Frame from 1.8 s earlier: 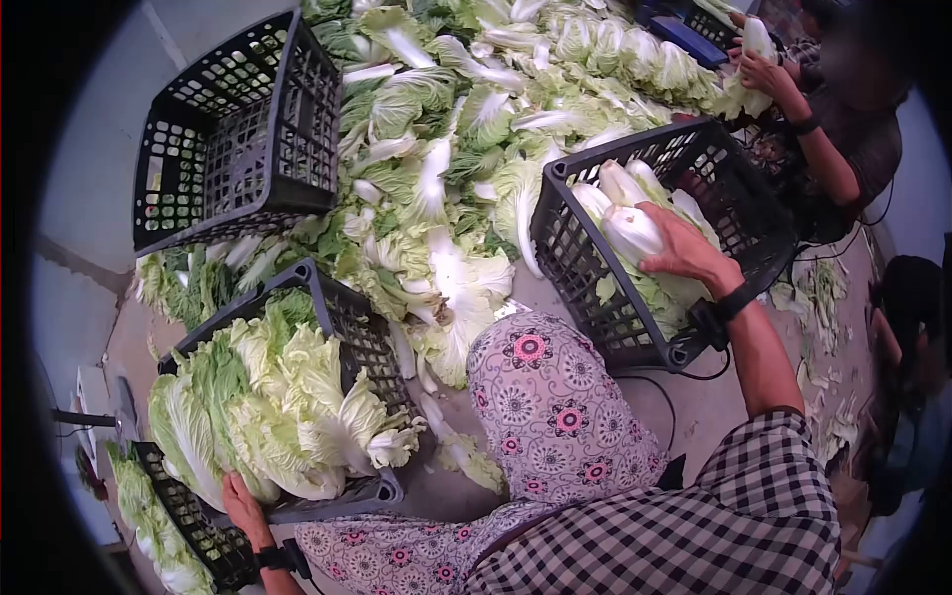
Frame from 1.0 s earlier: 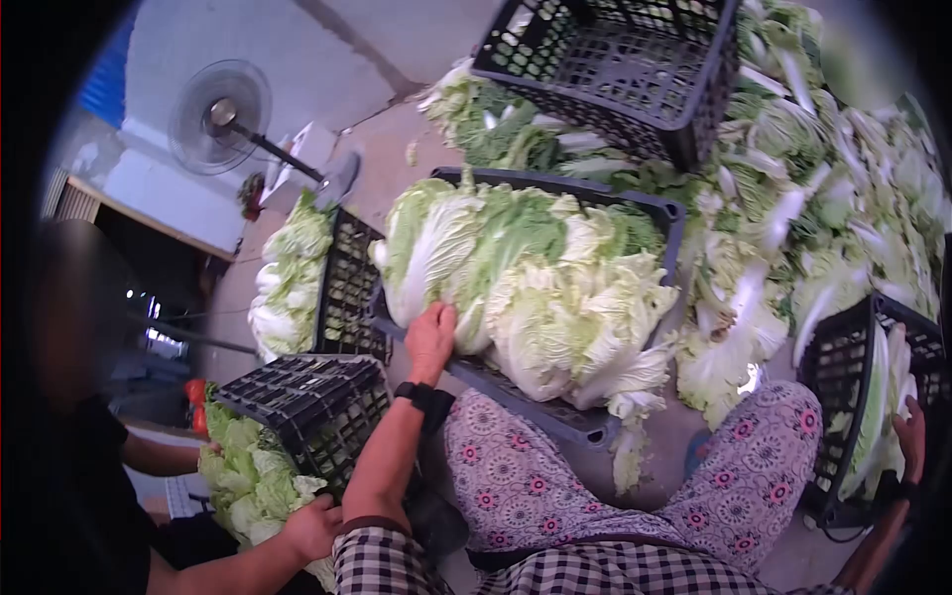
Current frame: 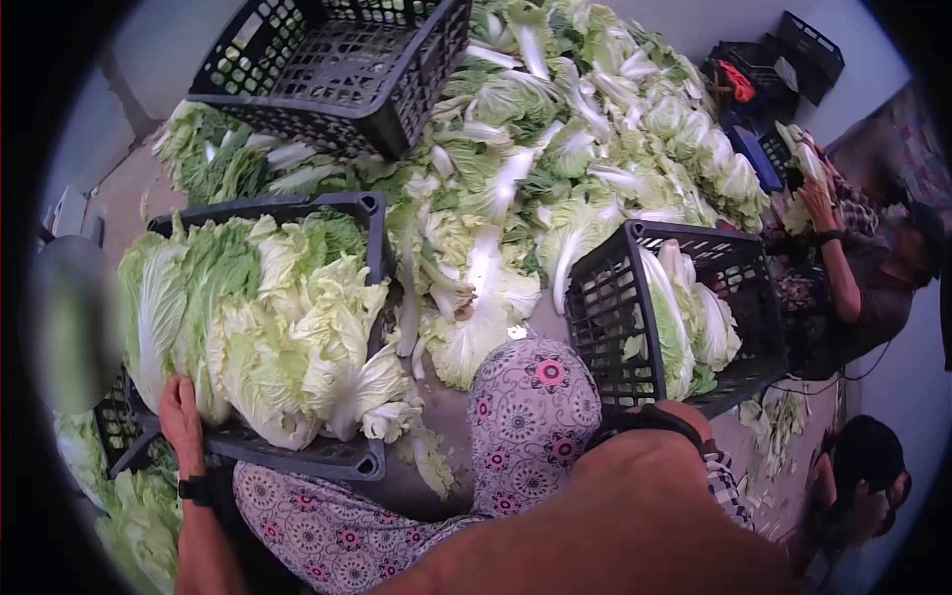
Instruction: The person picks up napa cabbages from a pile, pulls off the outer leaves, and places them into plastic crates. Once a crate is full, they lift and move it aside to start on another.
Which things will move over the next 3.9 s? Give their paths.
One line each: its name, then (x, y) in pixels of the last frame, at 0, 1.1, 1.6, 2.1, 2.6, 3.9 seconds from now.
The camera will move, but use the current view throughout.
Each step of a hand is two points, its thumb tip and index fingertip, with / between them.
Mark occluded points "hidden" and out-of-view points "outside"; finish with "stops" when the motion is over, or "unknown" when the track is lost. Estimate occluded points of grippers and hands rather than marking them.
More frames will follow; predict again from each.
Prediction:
green-leafed napa cabbage: (213, 312) (213, 312) (182, 351) (280, 488) (339, 399) (721, 294)
left hand: (183, 379)/(187, 381) (190, 376)/(190, 381) (176, 425)/(134, 381) unknown
right hand: outside (390, 467)/(339, 439) (427, 411)/(373, 354) (299, 519)/(162, 432) (438, 562)/(371, 358) (749, 307)/(750, 254)

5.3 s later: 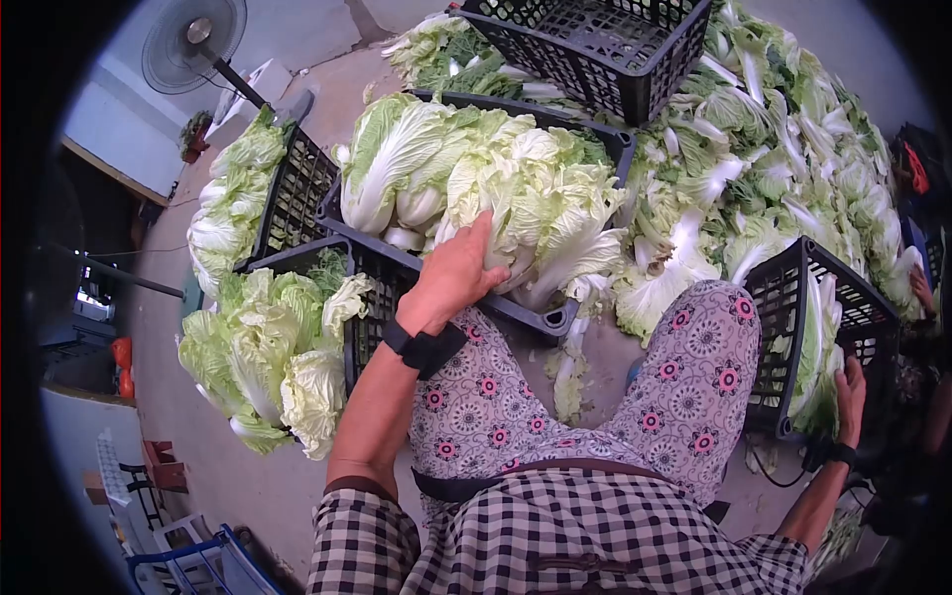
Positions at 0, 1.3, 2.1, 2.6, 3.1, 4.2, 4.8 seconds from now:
slender pale napa cabbage: hidden (508, 204) (526, 210) (574, 253) (621, 244) (802, 261) (831, 335)
small white napa cabbage: (469, 208) (466, 214) (473, 192) (497, 227) (474, 269) (506, 261) (531, 259)
left hand: (503, 276)/(485, 210) (529, 275)/(504, 214) (449, 182)/(469, 173) (463, 224)/(503, 221) (415, 271)/(453, 256) (456, 261)/(502, 246) (478, 252)/(537, 242)
right hand: (839, 373)/(851, 355) (692, 319)/(692, 275) (686, 318)/(687, 260) (604, 318)/(595, 241) (677, 254)/(663, 200) (810, 254)/(818, 213) (821, 371)/(826, 352)

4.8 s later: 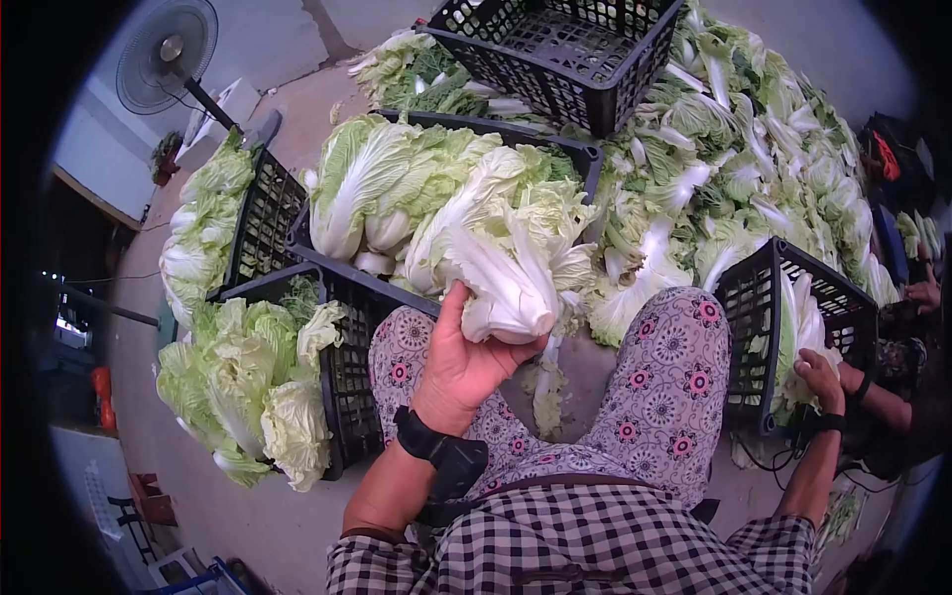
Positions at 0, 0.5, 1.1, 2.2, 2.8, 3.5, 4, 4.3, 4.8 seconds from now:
slender pale napa cabbage: (808, 330) (832, 365) (832, 365) hidden hidden hidden hidden hidden hidden
small white napa cabbage: (503, 283) (577, 327) (564, 329) (857, 291) (854, 345) hidden hidden hidden hidden
large loose-leafed napa cabbage: (547, 223) (547, 223) (547, 223) (547, 223) (547, 223) (547, 223) (542, 244) (542, 244) (449, 202)
left hand: (449, 278)/(508, 264) (518, 294)/(592, 305) (546, 330)/(537, 276) (510, 280)/(514, 265) (503, 264)/(480, 248) (526, 333)/(498, 245) (518, 281)/(502, 212) (539, 294)/(515, 227) (410, 184)/(408, 174)
right hand: (800, 366)/(804, 346) (591, 385)/(574, 253) (625, 292)/(593, 199) (856, 280)/(857, 263) (850, 339)/(872, 314) (805, 308)/(811, 272) (676, 326)/(671, 267) (628, 343)/(611, 290) (609, 302)/(601, 211)

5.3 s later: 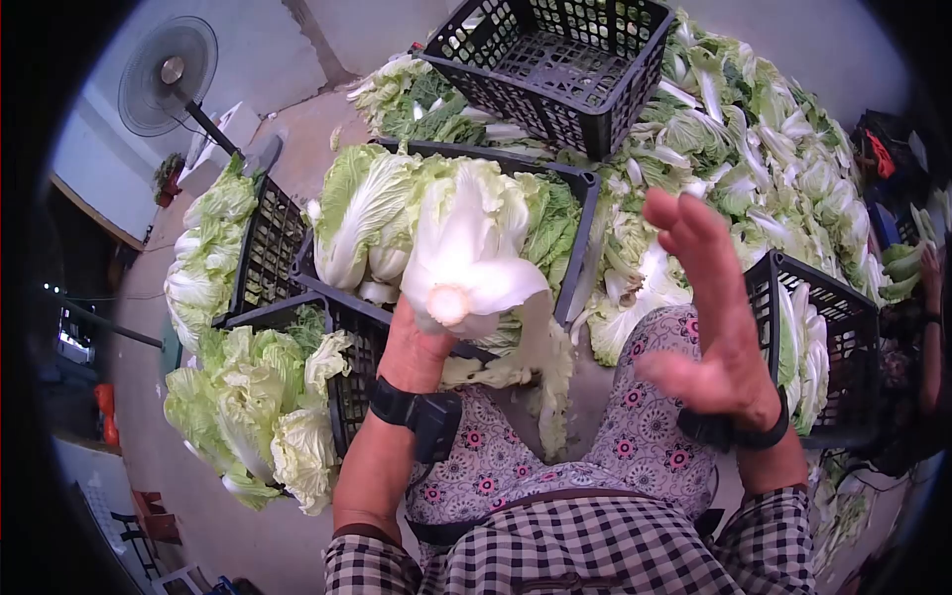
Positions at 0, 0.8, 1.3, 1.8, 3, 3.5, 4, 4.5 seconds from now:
large loose-leafed napa cabbage: (469, 256) (749, 251) (666, 281) (710, 273) (817, 340) (830, 346) stops
left hand: (441, 243)/(468, 213) (505, 295)/(514, 293) (611, 318)/(593, 266) (622, 353)/(606, 275) (548, 316)/(550, 307) (473, 266)/(453, 231) (452, 282)/(424, 256) (452, 298)/(418, 271)
right hand: (643, 342)/(671, 202) (679, 296)/(674, 201) (626, 369)/(641, 237) (645, 333)/(653, 250) (807, 353)/(828, 337) (760, 272)/(768, 233) (652, 312)/(651, 267) (654, 351)/(642, 304)

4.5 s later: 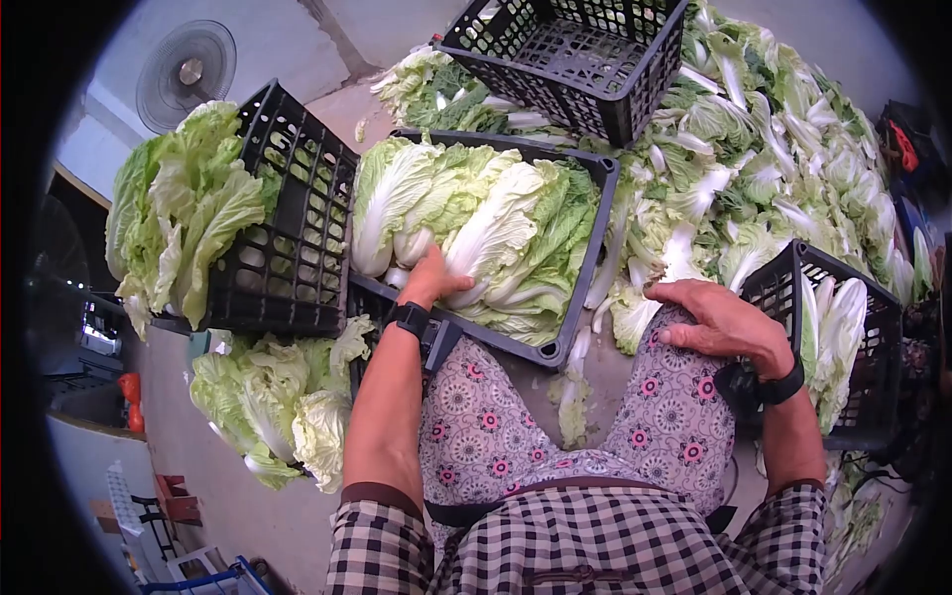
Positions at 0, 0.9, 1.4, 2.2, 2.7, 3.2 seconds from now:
long white napa cabbage: (491, 234) (504, 229) (572, 295) (585, 326) (527, 288) (571, 273)
left hand: (473, 284)/(440, 257) (461, 233)/(478, 234) (489, 288)/(548, 297) (597, 382)/(587, 302) (554, 336)/(531, 257) (604, 371)/(572, 300)
right hand: (667, 339)/(657, 290) (660, 335)/(654, 288) (629, 357)/(592, 260) (613, 300)/(601, 226) (584, 416)/(592, 269) (598, 334)/(594, 271)

